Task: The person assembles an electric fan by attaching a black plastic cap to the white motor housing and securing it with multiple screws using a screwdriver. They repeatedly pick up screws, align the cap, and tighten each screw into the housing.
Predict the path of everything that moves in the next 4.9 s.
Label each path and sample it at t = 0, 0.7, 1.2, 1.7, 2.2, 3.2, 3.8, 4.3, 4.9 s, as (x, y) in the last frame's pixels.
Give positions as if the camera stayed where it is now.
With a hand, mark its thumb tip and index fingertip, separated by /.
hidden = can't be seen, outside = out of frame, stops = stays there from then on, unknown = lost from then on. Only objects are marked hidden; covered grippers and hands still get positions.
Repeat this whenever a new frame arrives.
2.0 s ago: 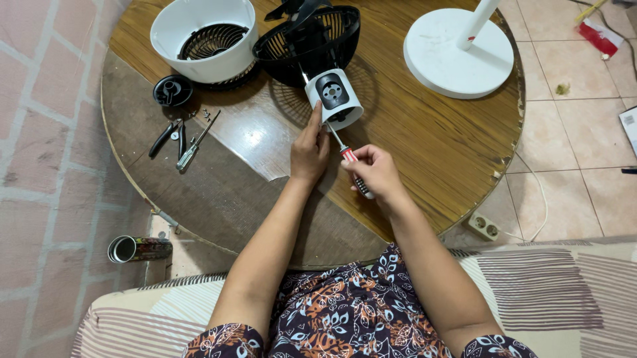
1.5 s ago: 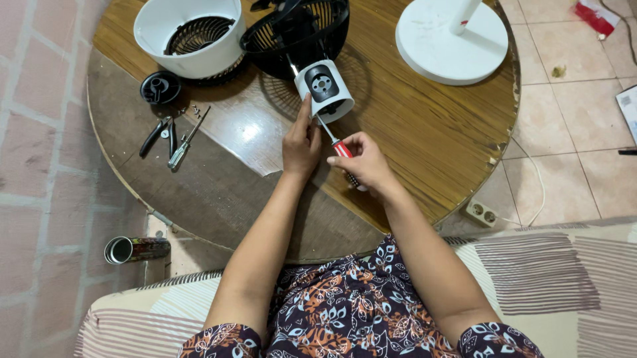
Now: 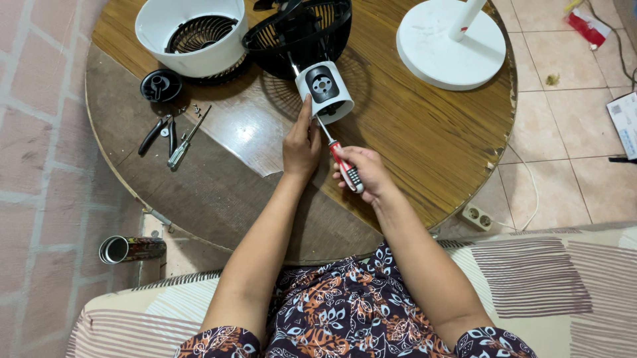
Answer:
red and white flag-pattern screwdriver: (339, 155) (340, 154) (341, 153) (336, 157) (336, 159) (396, 137) (393, 131) stops
fan head with white motor housing and black grille: (309, 56) (308, 55) (312, 58) (309, 57) (310, 58) (320, 66) stops
left hand: (316, 121)/(305, 95) (315, 124)/(307, 94) (317, 125)/(312, 95) (316, 127)/(305, 96) (314, 127)/(305, 96) (319, 133)/(310, 100) (314, 136)/(291, 108) (217, 139)/(195, 121) (179, 144)/(165, 132)
right hand: (340, 149)/(336, 155) (337, 152)/(337, 152) (332, 158)/(336, 148) (333, 153)/(329, 158) (341, 148)/(323, 149) (397, 146)/(401, 124) (388, 142)/(402, 120) (286, 143)/(285, 134) (181, 117)/(181, 110)

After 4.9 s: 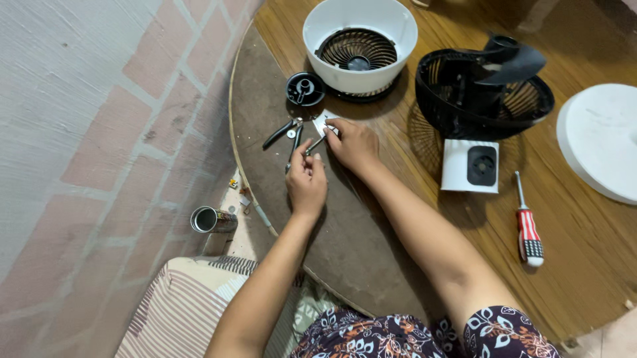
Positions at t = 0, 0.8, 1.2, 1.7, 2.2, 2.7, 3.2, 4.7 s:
red and white flag-pattern screwdriver: (526, 220) (526, 220) (526, 220) (523, 220) (512, 217) (465, 215) (455, 215) (490, 211)
fan head with white motor housing and black grille: (479, 117) (479, 117) (479, 117) (479, 117) (479, 117) (479, 117) (479, 117) (466, 126)
small metal screw: hidden (318, 120) (350, 166) (461, 213) (450, 202) (421, 186) (420, 185) (507, 167)
left hand: (318, 156)/(311, 141) (315, 150)/(312, 139) (345, 164)/(356, 167) (449, 209)/(457, 215) (446, 197)/(448, 204) (415, 182)/(420, 183) (411, 181)/(416, 185) (444, 192)/(444, 161)
right hand: (327, 130)/(328, 124) (319, 120)/(320, 116) (358, 170)/(354, 163) (498, 228)/(513, 225) (529, 243)/(542, 248) (489, 245)/(497, 233) (481, 243)/(490, 229) (509, 239)/(515, 230)

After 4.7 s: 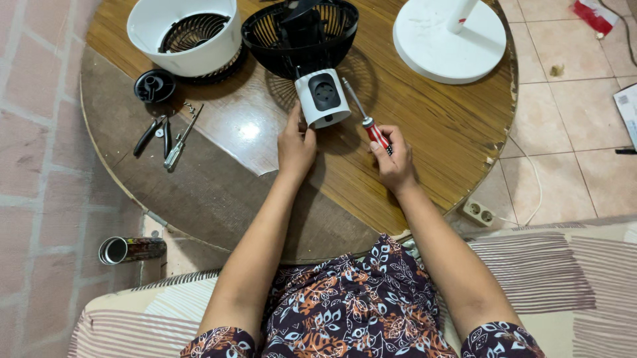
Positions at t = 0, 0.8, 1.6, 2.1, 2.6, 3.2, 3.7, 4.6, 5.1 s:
red and white flag-pattern screwdriver: (371, 128) (370, 143) (368, 149) stops
fan head with white motor housing and black grille: (309, 60) (302, 46) (315, 53) (317, 53) (318, 55) (313, 53) stops
small metal screw: (344, 80) (348, 93) (346, 101) hidden hidden hidden hidden hidden hidden
left hand: (311, 125)/(298, 97) (306, 99)/(293, 70) (319, 113)/(300, 79) (324, 110)/(304, 79) (327, 115)/(308, 84) (326, 113)/(332, 111) stops
right hand: (374, 142)/(376, 132) (374, 157)/(371, 141) (372, 160)/(367, 141) (372, 158)/(367, 142) (371, 158)/(366, 143) (377, 145)/(369, 149) (361, 157)/(373, 149) (370, 146)/(364, 149) (357, 156)/(366, 147)

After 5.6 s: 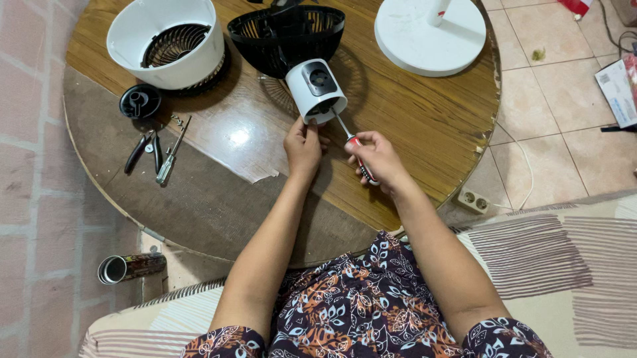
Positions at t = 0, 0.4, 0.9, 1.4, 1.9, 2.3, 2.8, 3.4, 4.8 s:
right hand: (350, 147)/(357, 140) (355, 142)/(349, 146) (349, 154)/(359, 142) (355, 143)/(348, 141) (355, 147)/(347, 147) (350, 154)/(361, 138) (357, 144)/(345, 149) (356, 142)/(347, 145) (347, 155)/(357, 138)

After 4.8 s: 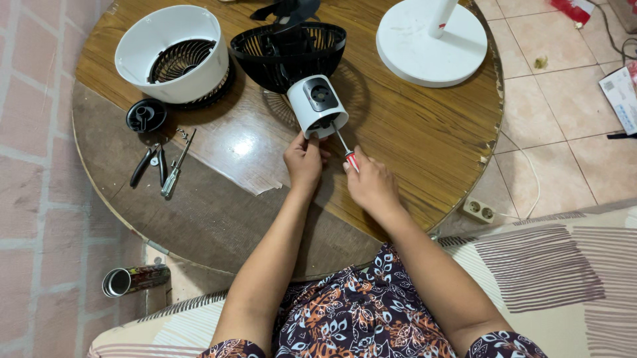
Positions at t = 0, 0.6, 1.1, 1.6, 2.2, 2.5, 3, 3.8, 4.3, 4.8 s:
red and white flag-pattern screwdriver: (351, 159) (346, 165) (348, 173) (393, 139) (387, 137) stops
small metal screw: hidden hidden hidden hidden hidden hidden hidden (158, 137) (179, 141) (257, 167)
left hand: (314, 132)/(320, 127) (308, 132)/(317, 133) (310, 132)/(318, 134) (322, 135)/(323, 135) (325, 135)/(318, 129) (300, 145)/(289, 130) (176, 172)/(175, 168) (161, 175)/(166, 176) (174, 171)/(177, 166) (255, 165)/(263, 168)
right hand: (348, 166)/(358, 148) (354, 157)/(339, 161) (354, 168)/(341, 168) (393, 145)/(399, 128) (382, 148)/(393, 129) (370, 130)/(379, 118) (228, 156)/(231, 153) (157, 140)/(164, 136) (181, 142)/(184, 142) (263, 169)/(258, 163)

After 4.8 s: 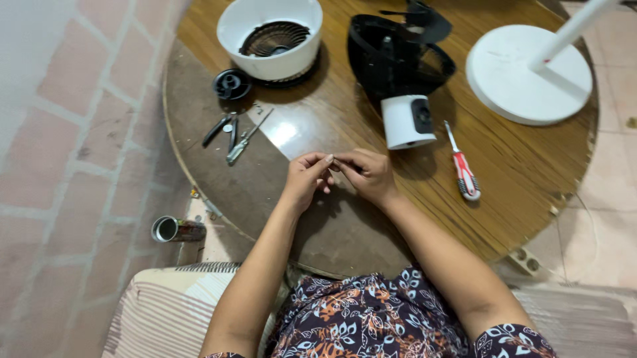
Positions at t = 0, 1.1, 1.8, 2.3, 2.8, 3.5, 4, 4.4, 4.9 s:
red and white flag-pattern screwdriver: (460, 161) (432, 155) (404, 168) (404, 170) (406, 170) (427, 163) (450, 179) (433, 180) (412, 179)
fan head with white motor housing and black grille: (401, 79) (401, 79) (401, 79) (401, 79) (401, 79) (401, 79) (387, 79) (382, 71) (392, 66)
small metal screw: (331, 159) (361, 145) (360, 149) (364, 151) (368, 152) (399, 128) (429, 133) (423, 130) (403, 124)
left hand: (327, 157)/(333, 162) (358, 145)/(357, 140) (356, 150)/(356, 147) (360, 148)/(359, 148) (366, 152)/(364, 149) (381, 161)/(367, 131) (391, 145)/(396, 106) (383, 128)/(383, 87) (386, 121)/(377, 85)
right hand: (340, 163)/(337, 155) (441, 165)/(452, 156) (419, 181)/(421, 166) (417, 183)/(419, 167) (418, 183)/(422, 168) (436, 178)/(445, 162) (454, 192)/(460, 182) (443, 194)/(438, 185) (424, 191)/(416, 182)

